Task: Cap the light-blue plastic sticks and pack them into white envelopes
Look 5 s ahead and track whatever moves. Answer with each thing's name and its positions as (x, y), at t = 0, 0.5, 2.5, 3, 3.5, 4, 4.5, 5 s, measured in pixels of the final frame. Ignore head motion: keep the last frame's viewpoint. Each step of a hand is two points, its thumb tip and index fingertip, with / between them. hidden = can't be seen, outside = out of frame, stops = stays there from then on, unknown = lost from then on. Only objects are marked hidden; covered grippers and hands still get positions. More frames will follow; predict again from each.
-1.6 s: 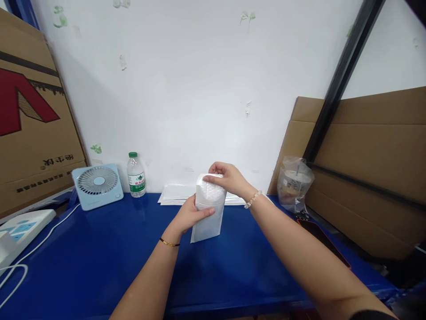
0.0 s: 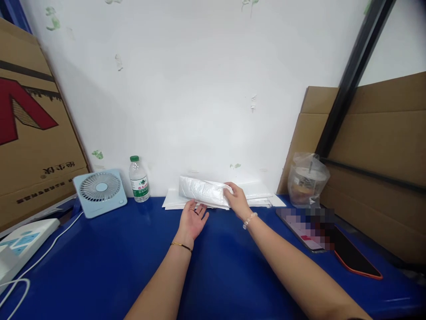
white padded envelope: (205, 191) (224, 193) (211, 204) (189, 206) (182, 212) (174, 218) (166, 229) (166, 229)
bunch of light-blue sticks: hidden (246, 227) (254, 241) stops
light-blue plastic stick: hidden hidden hidden hidden hidden hidden (230, 227) (233, 217)
left hand: (196, 200)/(198, 200) (219, 179)/(214, 171) unknown
right hand: (225, 189)/(221, 186) (235, 208)/(228, 211) (230, 224)/(225, 217) (239, 216)/(238, 218) (250, 216)/(246, 211) (248, 217)/(238, 212) (244, 225)/(238, 226) (242, 219)/(240, 220)

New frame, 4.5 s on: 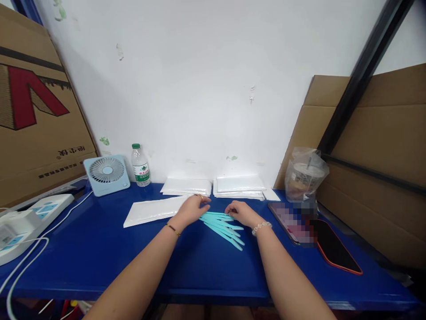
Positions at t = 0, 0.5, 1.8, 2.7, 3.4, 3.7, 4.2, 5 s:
light-blue plastic stick: (217, 213) (222, 206) (221, 206) hidden hidden hidden hidden hidden
left hand: (208, 207)/(208, 200) (215, 204)/(216, 207) (215, 214)/(214, 214) (215, 222)/(220, 219) (218, 218)/(216, 219) (213, 211)/(212, 217) (212, 217)/(212, 216) (213, 218)/(212, 215)
right hand: (232, 213)/(226, 214) (230, 207)/(228, 209) (229, 219)/(230, 218) (239, 214)/(234, 210) (236, 219)/(238, 217) (236, 216)/(239, 216) (229, 228)/(231, 227) (239, 216)/(239, 217)

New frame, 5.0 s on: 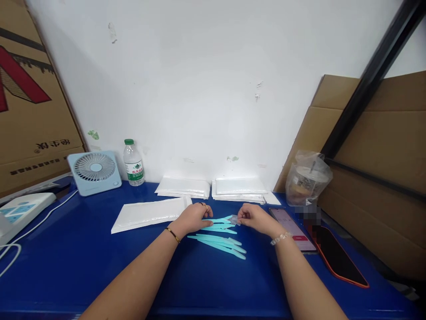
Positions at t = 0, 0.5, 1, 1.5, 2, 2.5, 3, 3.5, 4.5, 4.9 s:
light-blue plastic stick: (223, 244) (223, 244) (223, 244) (223, 244) (223, 242) (217, 222) hidden hidden hidden hidden
light-blue plastic stick: (224, 249) (224, 249) (224, 249) (224, 249) (224, 249) (224, 249) (222, 246) (209, 201) (212, 215) hidden
left hand: (213, 224)/(211, 220) (217, 232)/(214, 231) (218, 241)/(215, 236) (219, 229)/(215, 215) (210, 230)/(209, 219) (212, 225)/(212, 225) (216, 250)/(215, 246) (207, 201)/(208, 207) (210, 213)/(212, 210) (213, 222)/(210, 223)
right hand: (240, 222)/(240, 222) (238, 232)/(238, 231) (231, 236)/(233, 235) (240, 226)/(240, 226) (239, 248)/(239, 242) (238, 225)/(238, 226) (236, 255)/(235, 251) (242, 198)/(238, 197) (239, 217)/(239, 219) (240, 230)/(238, 230)

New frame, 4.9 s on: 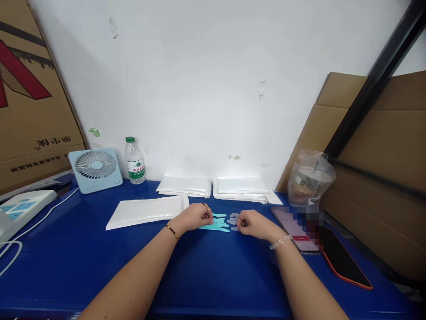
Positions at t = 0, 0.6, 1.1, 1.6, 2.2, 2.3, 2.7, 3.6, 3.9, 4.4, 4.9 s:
light-blue plastic stick: hidden (205, 236) (205, 236) (205, 236) (212, 240) (213, 241) (217, 215) (218, 209) (218, 209) hidden hidden
clear plastic cap: (235, 228) (231, 212) (228, 211) (224, 213) hidden hidden hidden hidden hidden hidden hidden
clear plastic cap: hidden hidden hidden hidden (231, 223) (231, 221) (232, 208) hidden hidden hidden hidden
clear plastic cap: hidden hidden hidden hidden hidden hidden hidden hidden (238, 220) (237, 206) (235, 201)
left hand: (214, 222)/(211, 222) (216, 214)/(212, 219) (217, 212)/(214, 216) (216, 212)/(214, 214) (209, 245)/(209, 237) (209, 243)/(208, 239) (215, 218)/(213, 220) (210, 228)/(208, 222) (211, 220)/(208, 221) (216, 208)/(214, 216) (217, 209)/(214, 217)
right hand: (241, 229)/(240, 230) (235, 214)/(235, 213) (232, 213)/(233, 211) (227, 214)/(227, 213) (233, 222)/(233, 223) (233, 220)/(233, 222) (235, 204)/(236, 204) (238, 215)/(238, 216) (244, 224)/(242, 226) (238, 203)/(238, 202) (240, 201)/(239, 200)

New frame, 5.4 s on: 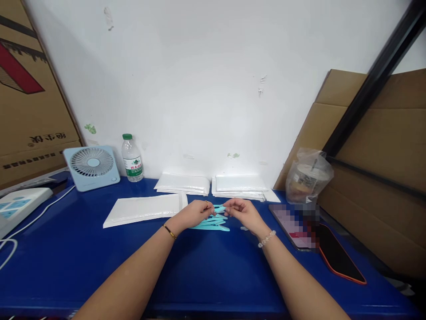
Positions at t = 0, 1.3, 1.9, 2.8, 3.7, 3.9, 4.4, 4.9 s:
light-blue plastic stick: hidden hidden hidden (216, 225) (218, 213) (219, 213) hidden hidden
light-blue plastic stick: hidden hidden hidden hidden hidden hidden (211, 230) (218, 217)
clear plastic cap: hidden hidden hidden (243, 218) (233, 210) (229, 211) hidden hidden
clear plastic cap: hidden hidden hidden hidden (240, 223) (240, 223) (238, 223) (228, 212)
left hand: (215, 209)/(214, 215) (214, 211)/(210, 214) (214, 209)/(211, 211) (211, 224)/(210, 222) (213, 214)/(210, 217) (214, 214)/(211, 217) (214, 225)/(213, 217) (213, 219)/(210, 224)
right hand: (228, 207)/(225, 205) (229, 203)/(227, 202) (229, 203)/(226, 202) (248, 230)/(247, 227) (234, 203)/(237, 210) (231, 205)/(234, 211) (237, 221)/(240, 221) (234, 212)/(231, 214)

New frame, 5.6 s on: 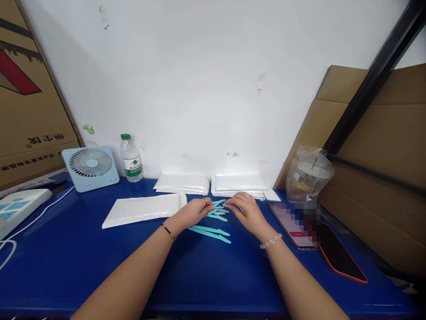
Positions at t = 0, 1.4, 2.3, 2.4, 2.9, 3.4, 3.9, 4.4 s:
light-blue plastic stick: (212, 230) (215, 231) (216, 212) (217, 211) hidden hidden hidden hidden
light-blue plastic stick: (211, 235) (211, 235) (211, 235) (211, 235) (214, 235) (214, 210) (216, 212) hidden
clear plastic cap: hidden (240, 208) (225, 212) (223, 211) hidden hidden hidden hidden
clear plastic cap: hidden hidden hidden hidden (244, 207) (231, 208) (224, 211) hidden
left hand: (215, 206)/(210, 214) (215, 224)/(216, 216) (211, 212)/(210, 214) (212, 213)/(211, 215) (212, 235)/(212, 228) (211, 214)/(209, 215) (213, 214)/(211, 215) (209, 223)/(211, 214)
right hand: (231, 205)/(225, 205) (242, 210)/(241, 209) (230, 213)/(226, 213) (228, 214)/(223, 215) (247, 206)/(245, 205) (235, 209)/(233, 210) (227, 214)/(226, 214) (222, 228)/(218, 207)

